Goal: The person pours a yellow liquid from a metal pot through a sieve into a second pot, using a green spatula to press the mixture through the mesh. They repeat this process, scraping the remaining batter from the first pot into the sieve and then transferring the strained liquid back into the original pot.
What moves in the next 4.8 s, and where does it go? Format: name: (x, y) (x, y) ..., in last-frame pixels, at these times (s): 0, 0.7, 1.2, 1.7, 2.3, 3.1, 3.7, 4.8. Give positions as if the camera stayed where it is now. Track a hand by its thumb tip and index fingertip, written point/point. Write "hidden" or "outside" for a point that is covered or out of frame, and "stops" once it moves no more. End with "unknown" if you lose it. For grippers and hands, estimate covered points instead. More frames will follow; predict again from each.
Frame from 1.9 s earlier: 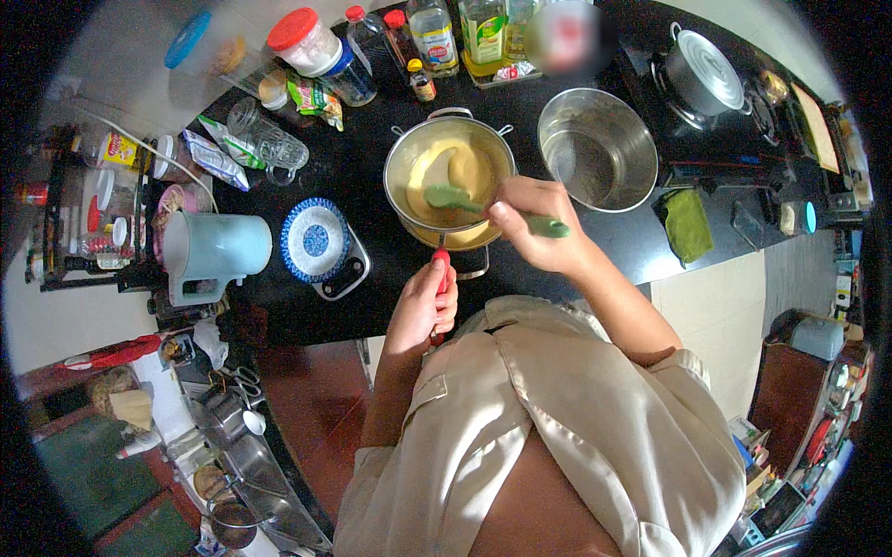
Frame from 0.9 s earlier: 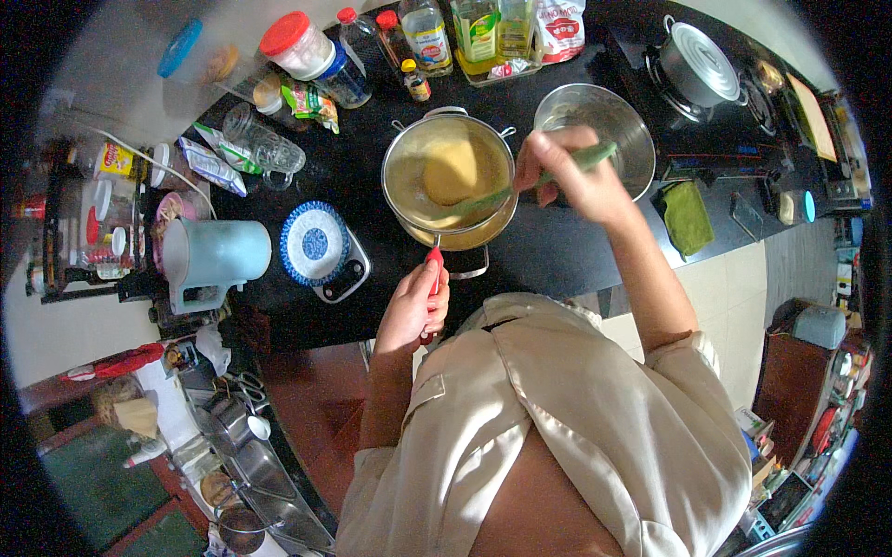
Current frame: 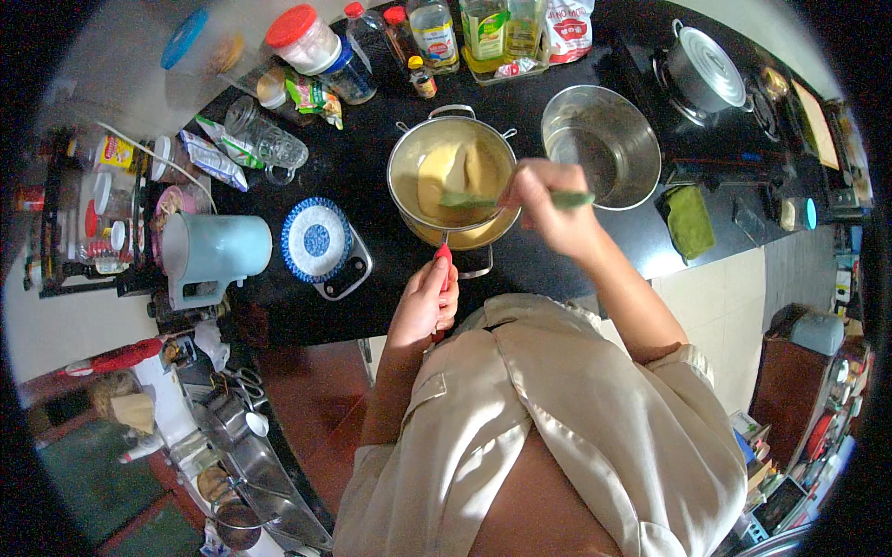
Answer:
green silicone spatula: (505, 201) (490, 177) (515, 181) (493, 208) (534, 167) (525, 186) (514, 190) (497, 185)
right hand: (511, 175)/(521, 198) (521, 146)/(509, 179) (505, 171)/(530, 183) (498, 187)/(514, 202) (569, 123)/(540, 170) (551, 122)/(541, 176) (527, 147)/(525, 186) (524, 154)/(521, 185)

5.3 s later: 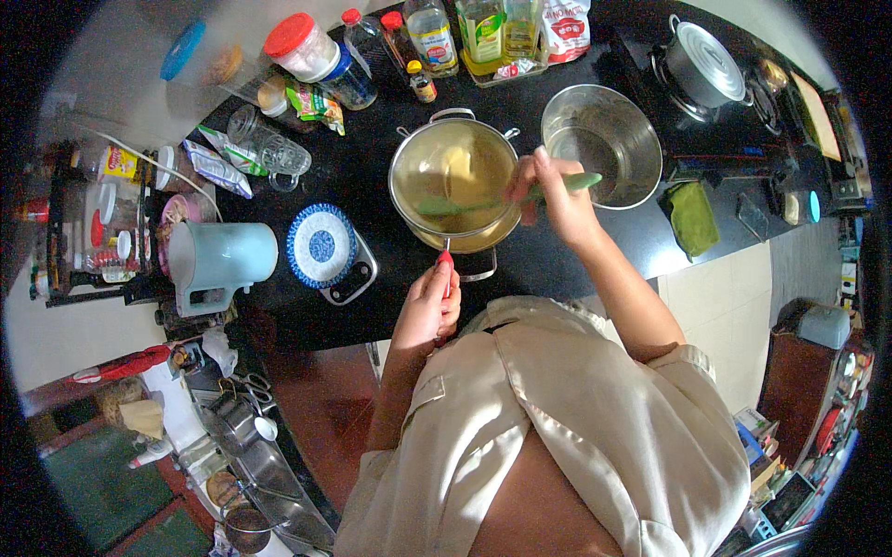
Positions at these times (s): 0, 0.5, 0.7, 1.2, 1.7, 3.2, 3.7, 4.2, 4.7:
green silicone spatula: (506, 198) (527, 204) (527, 149) (512, 172) (517, 168) (520, 201) (518, 209) (524, 207) (514, 217)
right hand: (544, 141)/(527, 189) (564, 138)/(550, 194) (544, 129)/(545, 159) (507, 190)/(528, 183) (553, 154)/(536, 179) (528, 164)/(530, 195) (538, 163)/(536, 203) (574, 140)/(542, 193) (552, 182)/(535, 216)

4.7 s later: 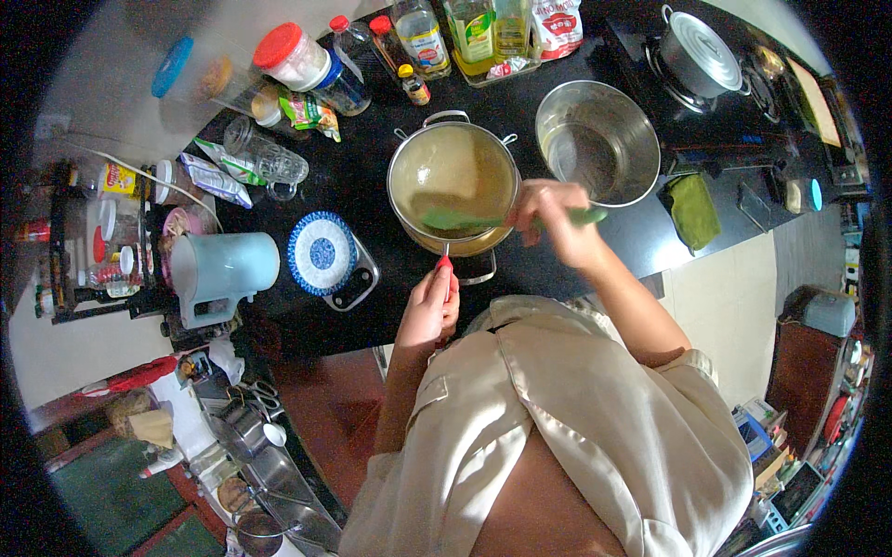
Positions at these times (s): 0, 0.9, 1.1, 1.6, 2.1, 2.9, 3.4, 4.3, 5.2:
metal mesh sieve with red handle: (452, 181) (448, 184) (442, 177) (444, 177) (464, 178) (464, 181) (456, 181) (467, 166) (458, 154)
green silicone spatula: (509, 220) (532, 200) (525, 153) (548, 149) (540, 199) (541, 205) (547, 221) (572, 147) (612, 121)
round handleless metal pot: (598, 143) (598, 143) (598, 143) (598, 143) (598, 143) (598, 143) (598, 143) (598, 143) (562, 149)
left hand: (444, 265)/(454, 288) (434, 270)/(442, 294) (434, 267)/(442, 291) (437, 265)/(447, 286) (452, 265)/(465, 286) (452, 263)/(465, 285) (447, 269)/(459, 289) (452, 259)/(470, 280) (421, 267)/(436, 291)
right hand: (545, 183)/(530, 217) (550, 132)/(553, 187) (526, 133)/(538, 162) (641, 119)/(597, 146) (641, 174)/(596, 198) (635, 184)/(586, 206) (572, 220)/(566, 231) (643, 131)/(617, 142) (674, 112)/(634, 101)

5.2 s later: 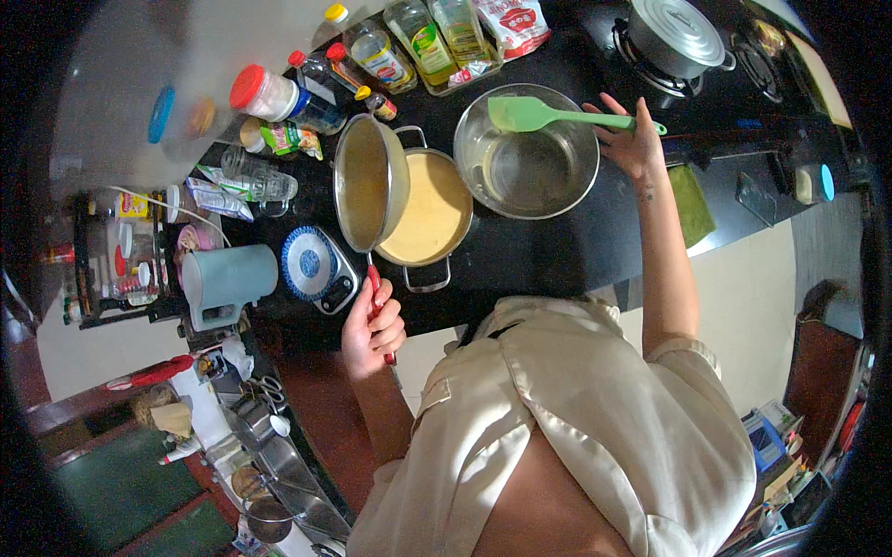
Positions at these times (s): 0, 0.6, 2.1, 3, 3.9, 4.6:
metal mesh sieve with red handle: (371, 184) (354, 185) (528, 138) stops
green silicone spatula: (574, 117) (557, 130) (624, 149) (365, 147) (389, 159) (397, 206)
left hand: (366, 280)/(376, 302) (344, 292)/(353, 316) (501, 201)/(539, 232) (390, 265)/(401, 279) (370, 247)/(370, 266) (366, 247)/(366, 266)
right hand: (642, 99)/(598, 92) (643, 97)/(581, 121) (710, 161)/(667, 153) (359, 144)/(363, 135) (373, 155)/(399, 149) (381, 181)/(414, 197)

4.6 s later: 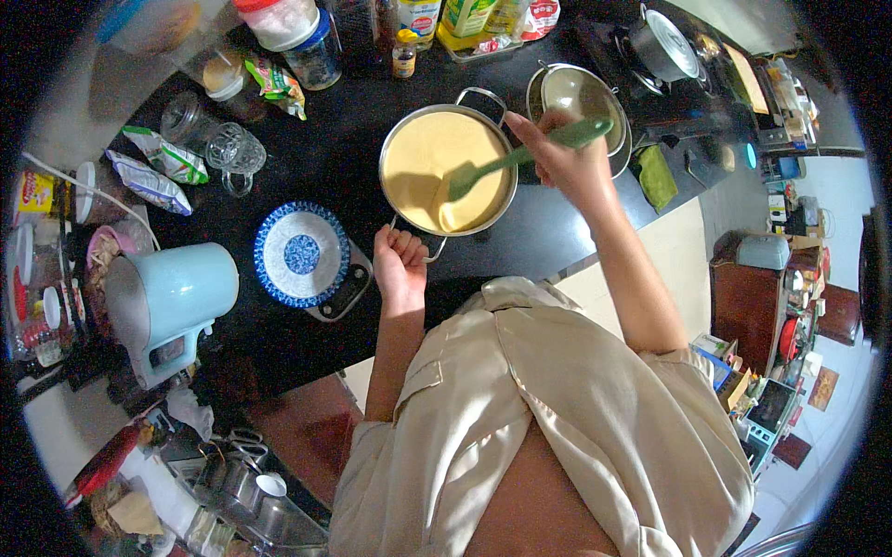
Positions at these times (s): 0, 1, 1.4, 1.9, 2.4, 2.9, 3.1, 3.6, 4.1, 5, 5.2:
green silicone spatula: (520, 156) (461, 125) (469, 90) (548, 8) (565, 4) outside outside outside outside outside outside
steel pot with two loop handles: (447, 171) (424, 190) (434, 158) (506, 63) (539, 37) (541, 29) (544, 25) (543, 14) (547, 5) (513, 4) (546, 1)
left hand: (386, 223)/(391, 246) (358, 246)/(363, 271) (352, 229)/(358, 260) (418, 103)/(423, 132) (471, 37)/(477, 62) (476, 21)/(486, 44) (478, 16)/(487, 39) outside/(491, 23) outside/(497, 8) unknown
right hand: (513, 125)/(535, 149) (478, 78)/(470, 95) (492, 30)/(481, 52) outside outside outside outside outside outside stops

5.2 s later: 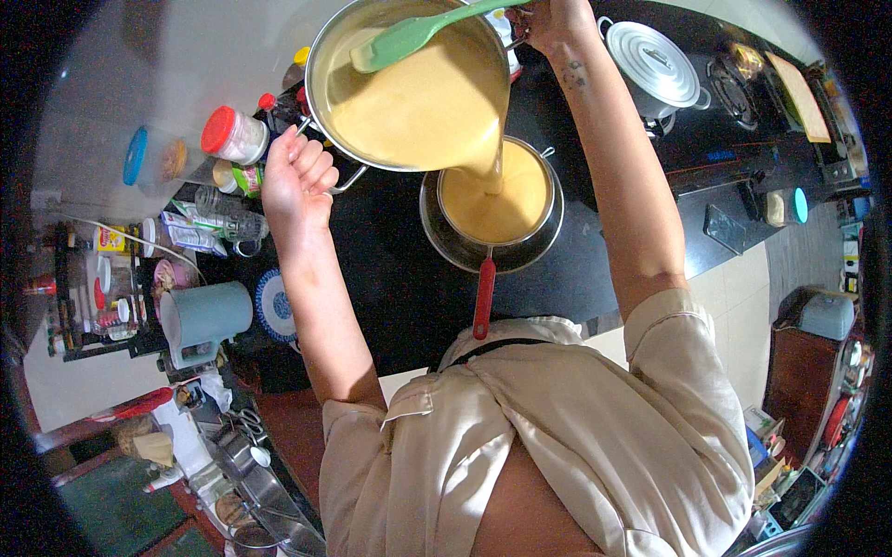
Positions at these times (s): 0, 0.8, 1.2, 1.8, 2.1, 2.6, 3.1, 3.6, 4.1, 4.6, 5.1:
green silicone spatula: (449, 18) (476, 14) (475, 20) (473, 31) (474, 29) (535, 50) (539, 115) (530, 156) (522, 123) (528, 112) (523, 159)
steel pot with two loop handles: (408, 82) (415, 81) (414, 83) (410, 93) (410, 94) (407, 96) (417, 99) (428, 102) (432, 112) (434, 121) (441, 129)
left hand: (290, 125)/(288, 158) (305, 113)/(318, 142) (341, 121)/(335, 128) (343, 137)/(332, 132) (342, 139)/(330, 135) (338, 144)/(329, 148) (351, 144)/(339, 164) (364, 144)/(348, 145) (376, 152)/(363, 179) (389, 165)/(354, 155) (390, 180)/(357, 169)
right hand: outside outside outside/(529, 2) outside/(530, 17) (575, 1)/(532, 19) (641, 33)/(571, 36) (574, 110)/(560, 110) (596, 141)/(545, 160) (584, 169)/(556, 129) (570, 156)/(550, 129) (566, 197)/(550, 168)

